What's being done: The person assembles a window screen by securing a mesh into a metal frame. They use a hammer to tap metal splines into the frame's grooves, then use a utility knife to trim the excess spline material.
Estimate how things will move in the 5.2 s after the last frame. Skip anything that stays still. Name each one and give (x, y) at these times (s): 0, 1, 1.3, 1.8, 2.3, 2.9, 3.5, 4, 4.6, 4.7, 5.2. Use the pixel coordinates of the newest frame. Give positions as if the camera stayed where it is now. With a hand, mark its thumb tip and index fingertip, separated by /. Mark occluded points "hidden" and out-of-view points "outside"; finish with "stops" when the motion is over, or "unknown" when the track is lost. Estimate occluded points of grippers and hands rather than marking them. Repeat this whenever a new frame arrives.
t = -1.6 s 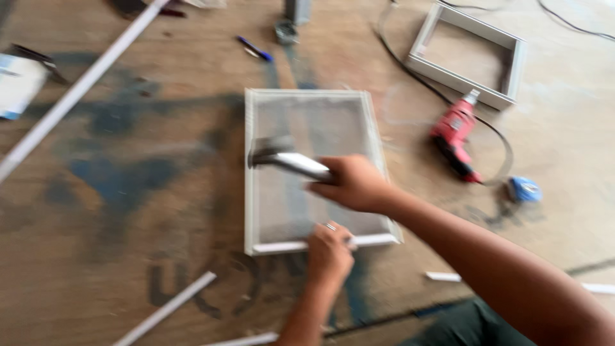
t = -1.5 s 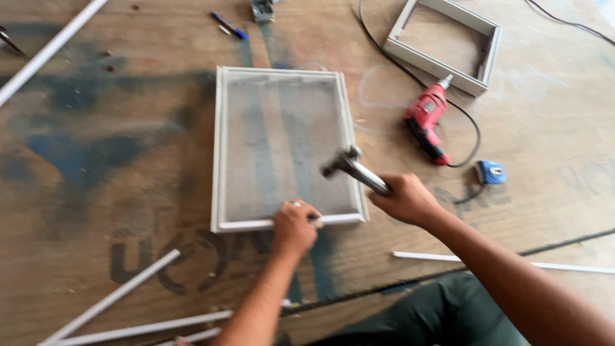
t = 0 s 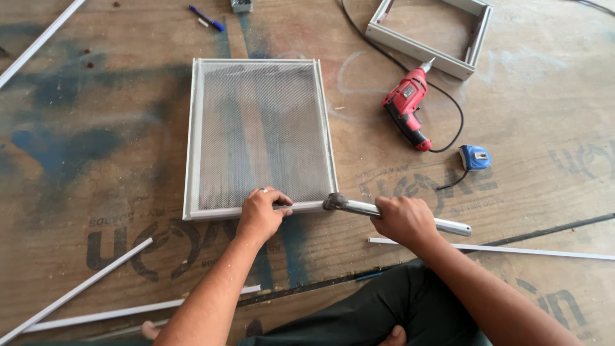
ball-peen hammer with steel handle: (389, 213) (389, 210) (389, 213) (386, 209) (393, 193) (396, 197) (391, 208) (392, 214) (372, 211) (373, 213) (353, 212)
left hand: (290, 212)/(289, 203) (290, 210)/(290, 203) (289, 210)/(289, 204) (289, 209)/(288, 205) (289, 209)/(287, 204) (290, 210)/(288, 204) (290, 209)/(289, 205) (290, 209)/(289, 205) (269, 212)/(266, 207) (267, 211)/(264, 208) (251, 211)/(255, 206)
right hand: (376, 213)/(386, 215) (375, 210)/(386, 210) (376, 211)/(385, 212) (377, 210)/(389, 211) (383, 195)/(388, 197) (383, 197)/(390, 200) (378, 209)/(388, 209) (375, 212)/(384, 213) (361, 211)/(369, 212) (357, 211)/(365, 211) (334, 214)/(340, 212)

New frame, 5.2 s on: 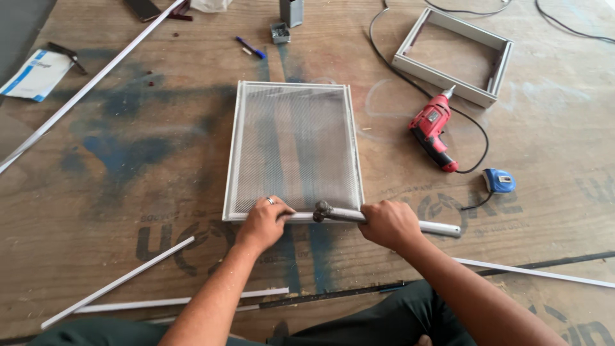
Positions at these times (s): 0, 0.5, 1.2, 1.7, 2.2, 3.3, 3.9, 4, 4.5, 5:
ball-peen hammer with steel handle: (382, 220) (343, 213) (320, 215) (311, 212) (309, 215) (415, 197) (420, 203) stops
metal frame with mesh screen: (293, 149) (293, 149) (293, 149) (293, 149) (293, 149) (296, 149) (267, 149) (261, 144) (267, 145) (297, 183)
short white spline strip: (293, 216) (289, 216) (286, 218) (269, 220) (267, 222) (301, 210) (211, 176) (195, 162) (194, 120) (256, 105)
left hand: (288, 214)/(291, 210) (263, 213)/(248, 206) (229, 205)/(222, 200) (221, 207)/(222, 204) (219, 205)/(220, 203) (306, 192)/(290, 163) (204, 160)/(167, 139) (192, 148)/(146, 137) (207, 137)/(182, 124) (273, 116)/(268, 99)
right hand: (363, 222)/(368, 221) (327, 217)/(334, 218) (292, 218)/(297, 218) (277, 217)/(284, 218) (278, 220)/(283, 220) (402, 176)/(417, 173) (306, 201)/(303, 202) (320, 185)/(317, 183) (349, 204)/(344, 200) (372, 173)/(374, 173)

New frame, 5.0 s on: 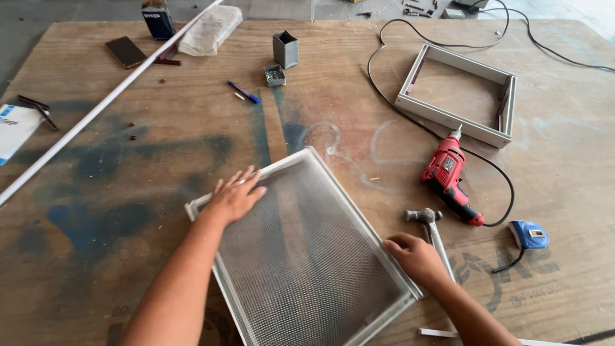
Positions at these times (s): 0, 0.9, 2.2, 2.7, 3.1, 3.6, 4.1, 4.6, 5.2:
metal frame with mesh screen: (303, 258) (291, 243) (287, 262) stops
short white spline strip: (252, 177) (274, 159) stops
left hand: (272, 184)/(265, 161) (298, 171)/(292, 145) outside outside outside outside outside outside outside
right hand: (390, 242)/(391, 239) (297, 161)/(297, 144) outside outside outside outside outside outside outside

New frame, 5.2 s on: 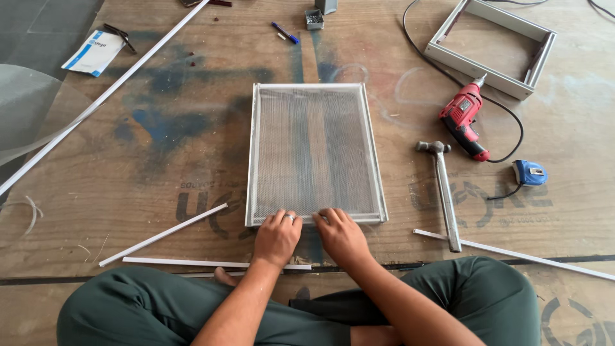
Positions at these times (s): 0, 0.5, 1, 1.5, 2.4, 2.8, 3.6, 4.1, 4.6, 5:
left hand: (296, 225)/(296, 222) (299, 221)/(299, 220) (286, 221)/(286, 219) (284, 220)/(285, 218) (275, 221)/(276, 220) (284, 221)/(285, 213) (302, 220)/(303, 216) (318, 218)/(319, 213) (310, 212)/(315, 203) (317, 213)/(320, 205)
right hand: (322, 230)/(316, 216) (317, 226)/(312, 215) (314, 227)/(309, 213) (302, 227)/(295, 213) (301, 231)/(293, 213) (311, 228)/(307, 210) (334, 224)/(331, 208) (355, 218)/(348, 210) (342, 219)/(337, 208) (347, 216)/(344, 205)

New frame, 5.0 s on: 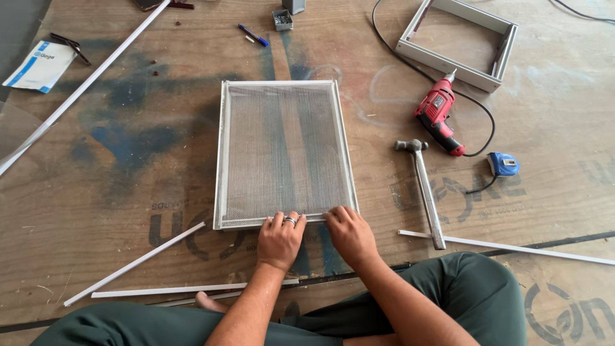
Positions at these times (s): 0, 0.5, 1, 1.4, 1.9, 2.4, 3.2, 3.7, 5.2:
short white spline strip: (135, 263) (135, 263) (135, 263) (135, 263) (135, 263) (135, 263) (135, 263) (135, 263) (171, 266)
left hand: (298, 224)/(301, 216) (300, 222)/(304, 213) (301, 223)/(305, 215) (266, 222)/(272, 210) (260, 223)/(263, 215) (258, 223)/(261, 216) (257, 220)/(259, 218) (258, 218)/(260, 217) (254, 219)/(255, 220)
right hand: (330, 225)/(326, 213) (332, 226)/(326, 217) (333, 226)/(326, 214) (334, 225)/(326, 215) (334, 227)/(327, 216) (293, 229)/(286, 212) (322, 223)/(316, 207) (330, 221)/(326, 212) (184, 296)/(185, 253)

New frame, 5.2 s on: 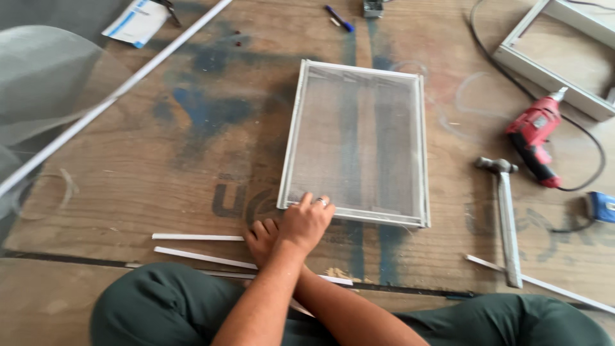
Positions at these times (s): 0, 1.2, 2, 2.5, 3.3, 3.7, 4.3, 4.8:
short white spline strip: (229, 237) (356, 212) (359, 215) (359, 214) (358, 214) (360, 213) stops
left hand: (322, 210)/(323, 212) (329, 232)/(331, 212) (324, 211)/(326, 205) (323, 209)/(321, 207) (350, 218)/(348, 207) (375, 218)/(374, 212) (381, 217)/(377, 210) (381, 218)/(377, 210)
right hand: (243, 272)/(249, 230) (382, 215)/(377, 211) (386, 218)/(378, 214) (386, 218)/(378, 212) (389, 217)/(378, 212) (427, 206)/(422, 191) (491, 205)/(503, 197) (502, 210)/(512, 207)

